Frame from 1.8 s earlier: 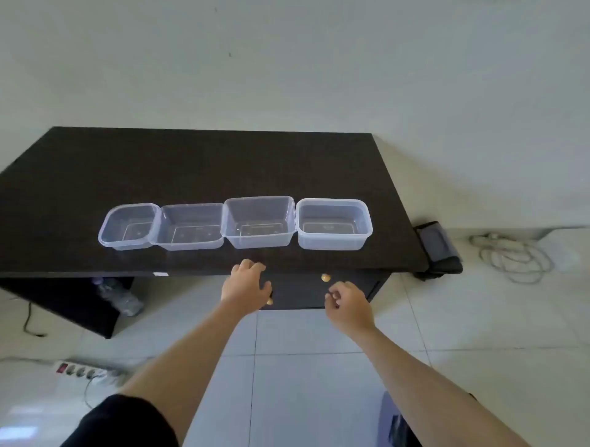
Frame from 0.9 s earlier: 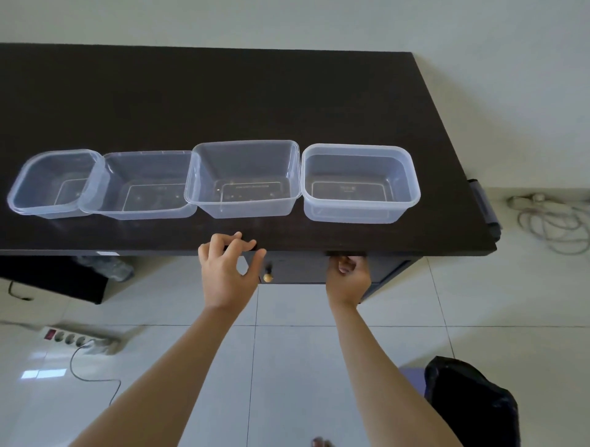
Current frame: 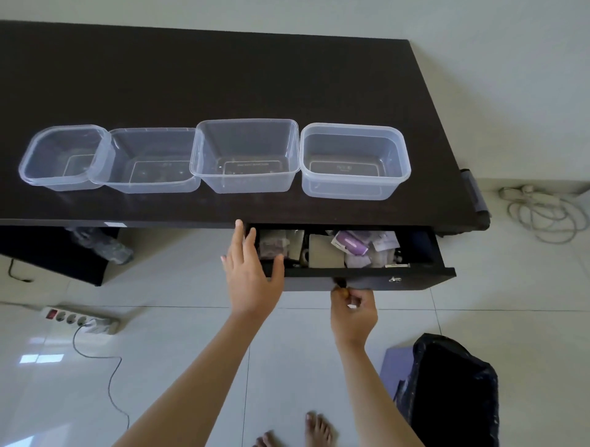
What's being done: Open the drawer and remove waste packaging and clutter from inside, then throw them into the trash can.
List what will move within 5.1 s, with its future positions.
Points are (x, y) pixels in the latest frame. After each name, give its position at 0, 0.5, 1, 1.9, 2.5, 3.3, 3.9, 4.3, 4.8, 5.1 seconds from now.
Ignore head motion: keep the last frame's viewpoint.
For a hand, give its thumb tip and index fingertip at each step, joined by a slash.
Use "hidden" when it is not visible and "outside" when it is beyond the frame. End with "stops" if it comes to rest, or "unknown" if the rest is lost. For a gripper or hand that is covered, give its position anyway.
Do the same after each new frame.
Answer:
black desk drawer: (346, 257) (346, 274) (347, 283) (350, 301) (345, 303) stops
clear wrappers with pink labels: (274, 244) (274, 244) (274, 244) (274, 244) (276, 291) (279, 297) (298, 268) (318, 242) (418, 282) (465, 343)
purple and white card packaging: (352, 242) (352, 242) (352, 242) (352, 242) (360, 302) (357, 319) (375, 328) (408, 301) (512, 342) (566, 413)
left hand: (279, 254)/(254, 231) (280, 317)/(245, 292) (279, 341)/(247, 319) (279, 386)/(245, 360) (309, 327)/(278, 294) (290, 304)/(291, 290) (285, 322)/(296, 339) (326, 310)/(327, 327) (518, 377)/(535, 407) outside
right hand: (338, 292)/(344, 296) (343, 328)/(350, 332) (343, 350)/(351, 354) (359, 394)/(365, 396) (349, 318)/(383, 287) (380, 315)/(373, 305) (417, 322)/(414, 314) (494, 297)/(490, 290) outside outside

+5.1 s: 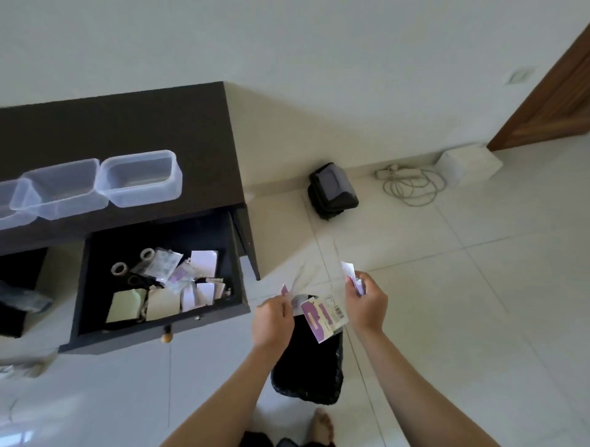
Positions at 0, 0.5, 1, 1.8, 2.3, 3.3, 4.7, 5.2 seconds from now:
clear wrappers with pink labels: (297, 289) (304, 322) (297, 339) hidden hidden hidden hidden hidden
purple and white card packaging: (329, 312) (321, 348) (314, 344) hidden hidden hidden hidden hidden
clear wrapper with white label: (161, 265) (161, 265) (161, 265) (161, 265) (161, 265) (162, 257) (225, 285) (300, 326)
clear wrapper with lilac label: (182, 276) (182, 276) (182, 276) (182, 276) (182, 276) (184, 272) (267, 296) (337, 342)
left hand: (286, 299)/(287, 314) (294, 332)/(296, 342) (302, 350)/(292, 329) (183, 334)/(184, 323) (103, 293)/(104, 282) (151, 267)/(160, 263) (210, 301)/(213, 305) (288, 345)/(289, 354)
right hand: (353, 280)/(350, 287) (335, 323)/(335, 322) (311, 331)/(332, 328) (221, 320)/(227, 319) (148, 288)/(159, 282) (186, 279)/(189, 265) (265, 306)/(276, 289) (342, 352)/(343, 334)

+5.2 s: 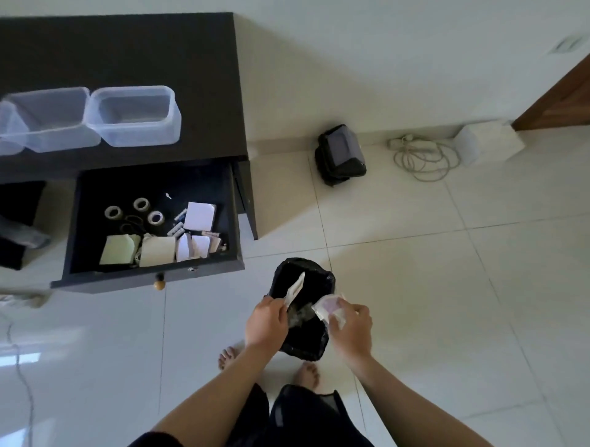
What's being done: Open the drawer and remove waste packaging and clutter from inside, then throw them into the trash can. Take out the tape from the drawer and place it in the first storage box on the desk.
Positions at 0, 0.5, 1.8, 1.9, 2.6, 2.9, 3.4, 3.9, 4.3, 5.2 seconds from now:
clear wrapper with white label: (294, 289) (290, 302) hidden hidden hidden hidden hidden hidden hidden hidden
clear wrapper with lilac label: (329, 309) (312, 311) hidden hidden hidden hidden hidden hidden hidden hidden
pair of tape rolls: (113, 213) (113, 213) (113, 213) (113, 213) (113, 213) (113, 213) (128, 217) (130, 217) (130, 216) (139, 215)
pair of tape rolls: (148, 211) (148, 211) (148, 211) (148, 211) (148, 211) (148, 211) (159, 216) stops
left hand: (280, 306)/(280, 314) (281, 314)/(279, 322) (153, 279)/(159, 272) (129, 272)/(137, 267) (111, 229)/(109, 219) (123, 223)/(114, 210) (134, 232)/(126, 218) (146, 237)/(128, 221) (147, 235)/(129, 220) (140, 227)/(137, 217)
right hand: (333, 318)/(336, 302) (317, 315)/(316, 304) (197, 277)/(199, 275) (176, 275)/(175, 274) (151, 222)/(153, 217) (154, 212)/(149, 201) (163, 217)/(159, 212) (168, 222)/(162, 214) (168, 223)/(162, 214) (167, 216)/(168, 214)

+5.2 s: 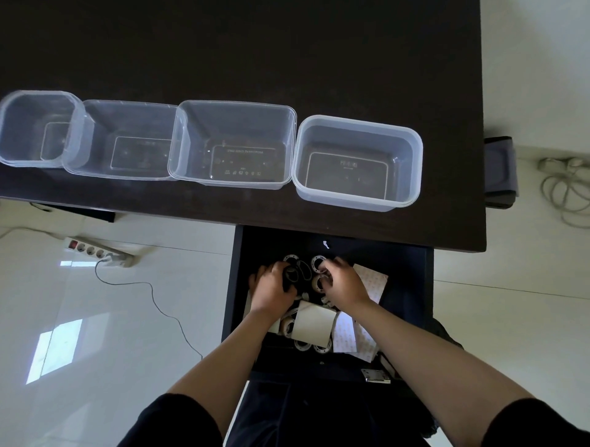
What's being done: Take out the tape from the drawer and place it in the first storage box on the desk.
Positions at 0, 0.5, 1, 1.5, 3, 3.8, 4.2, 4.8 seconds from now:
pair of tape rolls: (290, 265) (293, 270) (287, 271) (206, 289) (32, 136) (42, 142) stops
pair of tape rolls: (320, 274) (323, 270) (321, 270) (248, 284) (62, 138) (70, 141) stops
left hand: (293, 285)/(285, 263) (298, 283)/(291, 267) (285, 277)/(283, 263) (195, 294)/(201, 279) (17, 133)/(25, 115) (24, 267)/(30, 248) (147, 323)/(152, 302) (278, 316)/(276, 288)
right hand: (325, 276)/(321, 268) (329, 272)/(325, 267) (326, 275)/(323, 267) (250, 292)/(248, 281) (56, 131)/(51, 120) (45, 259)/(50, 241) (183, 318)/(186, 305) (313, 331)/(310, 305)

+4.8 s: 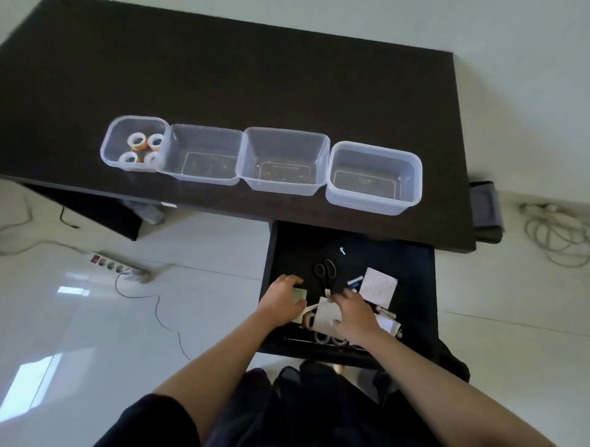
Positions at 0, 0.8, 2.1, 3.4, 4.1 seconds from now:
pair of tape rolls: hidden (320, 331) (319, 333) (316, 321) (202, 274)
pair of tape rolls: hidden (338, 336) (334, 322) (336, 311) (233, 269)
green sticky note pad: (295, 305) (290, 319) (303, 273) stops
cream sticky note pad: (329, 317) (331, 319) (352, 286) stops
left hand: (304, 301)/(301, 279) (294, 298)/(305, 297) (316, 329)/(300, 312) (318, 320)/(309, 309) (194, 276)/(196, 269)
right hand: (333, 320)/(329, 299) (341, 320)/(338, 298) (344, 324)/(332, 310) (337, 316)/(341, 308) (231, 275)/(240, 266)

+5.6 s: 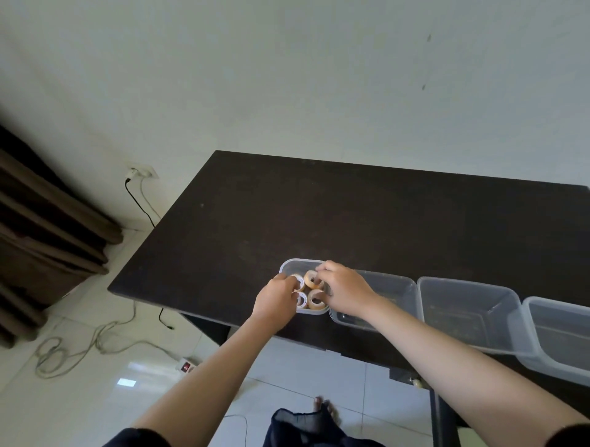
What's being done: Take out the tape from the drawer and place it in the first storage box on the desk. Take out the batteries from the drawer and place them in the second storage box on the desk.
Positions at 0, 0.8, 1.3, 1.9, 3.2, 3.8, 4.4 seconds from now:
left hand: (293, 290)/(295, 287) outside outside outside outside outside outside/(544, 431)
right hand: (318, 291)/(314, 278) outside outside outside outside outside outside

